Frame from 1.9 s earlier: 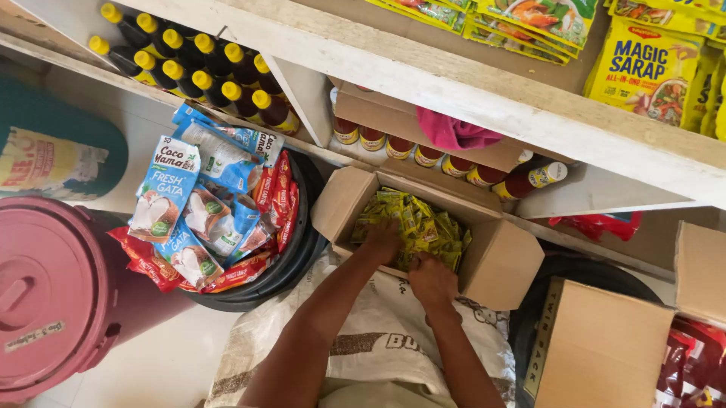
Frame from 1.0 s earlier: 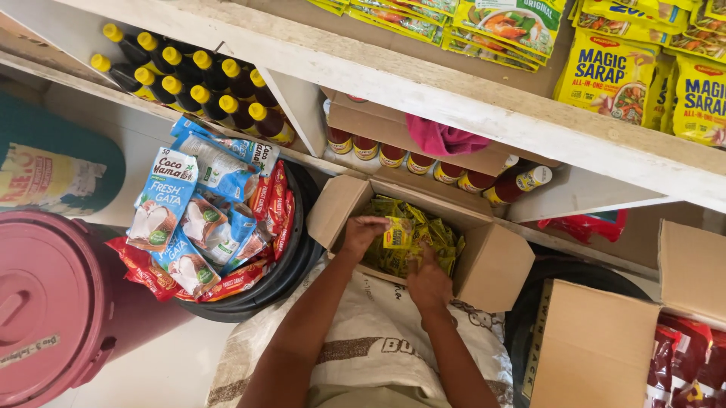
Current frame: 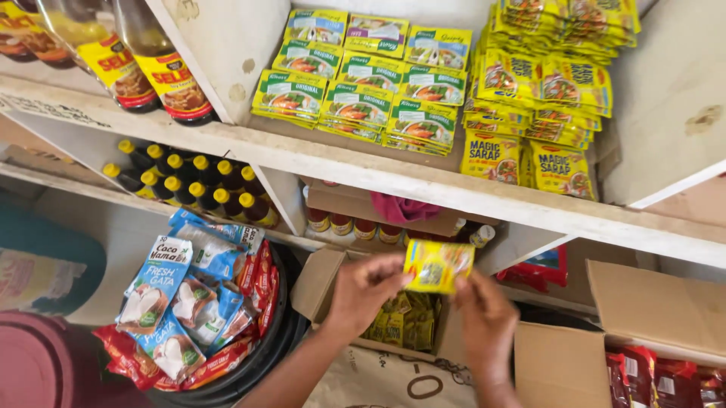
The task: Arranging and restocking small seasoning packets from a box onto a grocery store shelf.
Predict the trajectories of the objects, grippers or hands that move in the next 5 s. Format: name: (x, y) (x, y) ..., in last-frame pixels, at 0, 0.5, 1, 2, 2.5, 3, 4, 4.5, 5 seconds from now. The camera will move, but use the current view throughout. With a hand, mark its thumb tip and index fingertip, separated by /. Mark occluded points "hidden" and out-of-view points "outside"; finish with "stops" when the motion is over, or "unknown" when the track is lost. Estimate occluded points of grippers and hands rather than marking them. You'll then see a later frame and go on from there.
yellow Magic Sarap seasoning packet: (438, 266) (526, 64) (523, 69) (513, 67) stops
yellow Magic Sarap seasoning packet: hidden hidden hidden hidden hidden hidden hidden (385, 277) (386, 296)
left hand: (408, 278)/(407, 261) (501, 69)/(486, 69) (497, 66)/(488, 70) (466, 219)/(462, 211) (363, 295)/(364, 297) (365, 314)/(367, 307) (373, 296)/(372, 287) (374, 280)/(377, 269) (377, 292)/(381, 276)
right hand: (461, 280)/(462, 268) (552, 81)/(567, 68) (546, 78)/(554, 72) (500, 214)/(492, 198) (411, 325)/(406, 315) (409, 326)/(407, 323) (412, 325)/(407, 322) (413, 325)/(407, 321) (404, 317)/(414, 300)

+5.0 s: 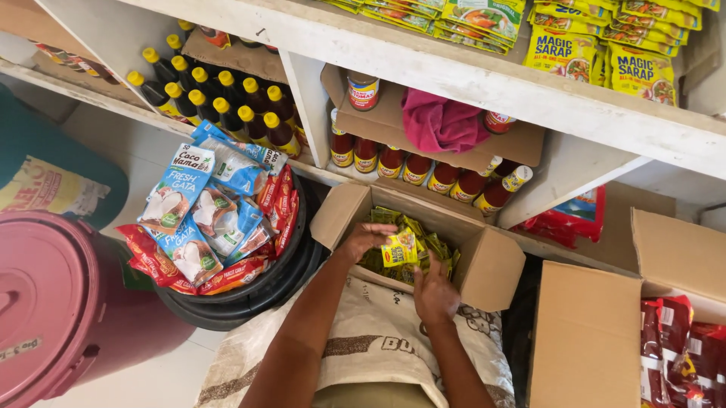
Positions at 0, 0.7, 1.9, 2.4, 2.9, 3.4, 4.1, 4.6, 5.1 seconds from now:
yellow Magic Sarap seasoning packet: (399, 248) (408, 254) (420, 241) (626, 8) outside outside outside outside outside
left hand: (391, 242)/(396, 228) (403, 255)/(403, 244) (399, 244)/(399, 247) (591, 13)/(566, 34) outside/(599, 8) outside outside (602, 30)/outside (412, 235)/(408, 235)
right hand: (417, 267)/(429, 252) (419, 264)/(420, 263) (428, 254)/(427, 258) (663, 36)/(639, 66) outside/(692, 15) (664, 6)/outside (640, 15)/outside (669, 54)/(681, 0) (444, 263)/(436, 247)

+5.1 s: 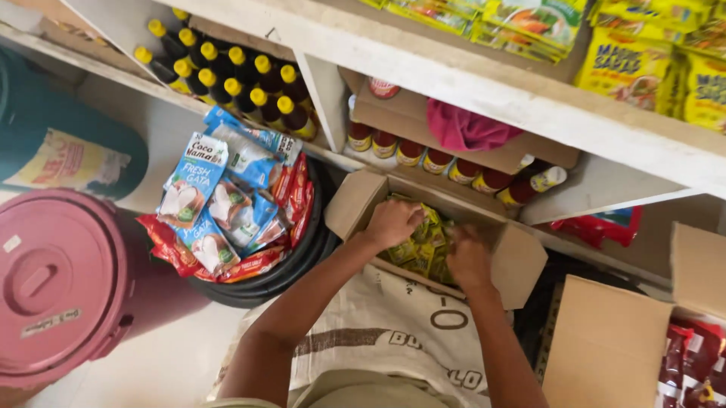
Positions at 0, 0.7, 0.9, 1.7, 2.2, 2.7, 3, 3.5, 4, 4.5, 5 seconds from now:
yellow Magic Sarap seasoning packet: hidden hidden hidden (423, 235) (425, 220) (480, 182) outside outside outside outside outside
left hand: (425, 214)/(422, 213) (400, 244)/(399, 240) (402, 244)/(402, 238) (406, 230)/(417, 219) (411, 228)/(414, 215) (446, 192)/(450, 179) outside outside outside outside (472, 154)/(467, 158)
right hand: (458, 244)/(451, 226) (428, 261)/(427, 257) (425, 264)/(424, 259) (438, 234)/(435, 235) (439, 217)/(437, 217) (501, 188)/(494, 191) outside outside outside outside (482, 178)/(485, 166)

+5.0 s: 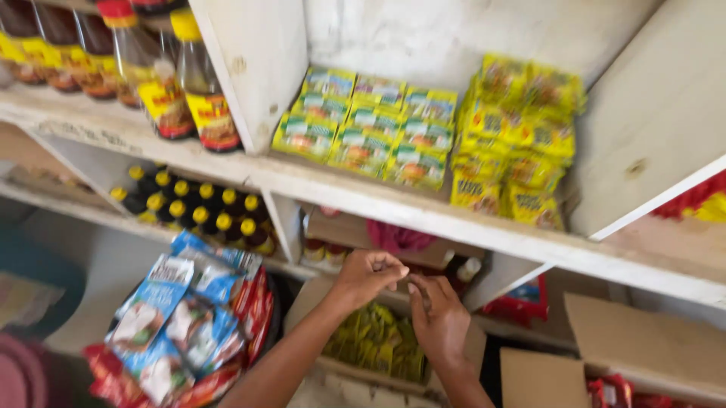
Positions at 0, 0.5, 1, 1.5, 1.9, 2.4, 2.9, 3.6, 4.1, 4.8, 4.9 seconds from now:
yellow Magic Sarap seasoning packet: hidden hidden hidden hidden (378, 342) (381, 352) (378, 345) (383, 354) (373, 357) (444, 270) (470, 239)
left hand: (404, 270)/(402, 274) (357, 335)/(352, 341) (378, 361)/(373, 360) (386, 355)/(380, 352) (363, 339)/(361, 340) (364, 344)/(364, 343) (367, 342)/(364, 341) (376, 357)/(373, 351) (363, 345)/(362, 340) (416, 274)/(406, 264) (441, 246)/(434, 236)
right hand: (414, 288)/(414, 278) (395, 384)/(391, 373) (396, 377)/(394, 380) (396, 377)/(396, 381) (401, 361)/(404, 358) (396, 352)/(397, 346) (392, 354)/(398, 350) (394, 354)/(396, 365) (386, 359)/(386, 366) (472, 280)/(471, 273) (498, 249)/(504, 248)

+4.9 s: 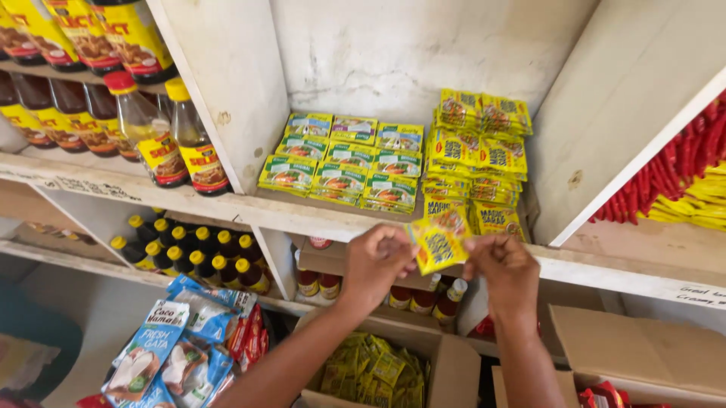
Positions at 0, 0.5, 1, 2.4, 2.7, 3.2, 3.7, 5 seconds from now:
yellow Magic Sarap seasoning packet: (440, 240) (497, 152) (499, 154) hidden hidden hidden hidden (496, 159)
yellow Magic Sarap seasoning packet: hidden hidden hidden hidden (392, 369) (392, 369) (379, 363) (376, 359)
left hand: (413, 250)/(406, 242) (479, 142)/(475, 144) (479, 133)/(471, 138) (368, 361)/(367, 363) (363, 376)/(358, 378) (397, 393)/(402, 383) (370, 371)/(370, 373) (368, 365)/(372, 362)
right hand: (468, 247)/(475, 246) (521, 159)/(522, 153) (519, 165)/(522, 158) (391, 388)/(389, 378) (390, 392)/(390, 395) (392, 392)/(395, 394) (393, 393)/(394, 382) (396, 354)/(394, 358)

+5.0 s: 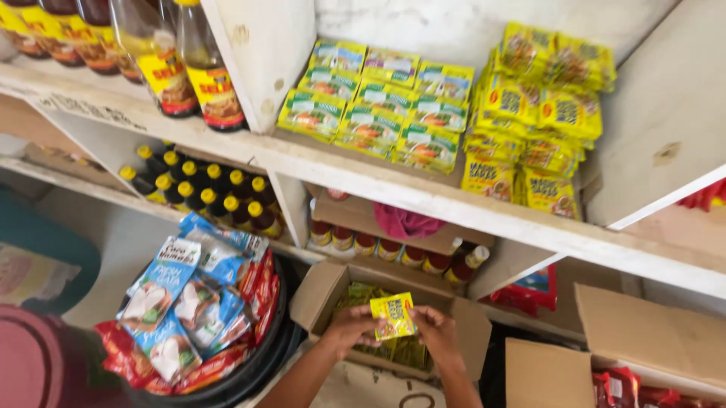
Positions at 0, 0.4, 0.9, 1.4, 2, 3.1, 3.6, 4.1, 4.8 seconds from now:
yellow Magic Sarap seasoning packet: (394, 316) (434, 264) (521, 91) (514, 89) (510, 88) hidden hidden hidden hidden
left hand: (383, 318)/(386, 315) (412, 275)/(409, 260) (505, 94)/(494, 86) (499, 88)/(491, 83) (499, 83)/(494, 81) (372, 310)/(372, 312) (376, 329)/(376, 328) (365, 317)/(365, 317) (385, 316)/(381, 298)
right hand: (412, 310)/(409, 314) (460, 268)/(457, 266) (552, 94)/(562, 91) (541, 92)/(548, 91) (546, 94)/(544, 95) (406, 342)/(403, 333) (404, 334)/(405, 334) (405, 335)/(404, 334) (409, 323)/(409, 327)

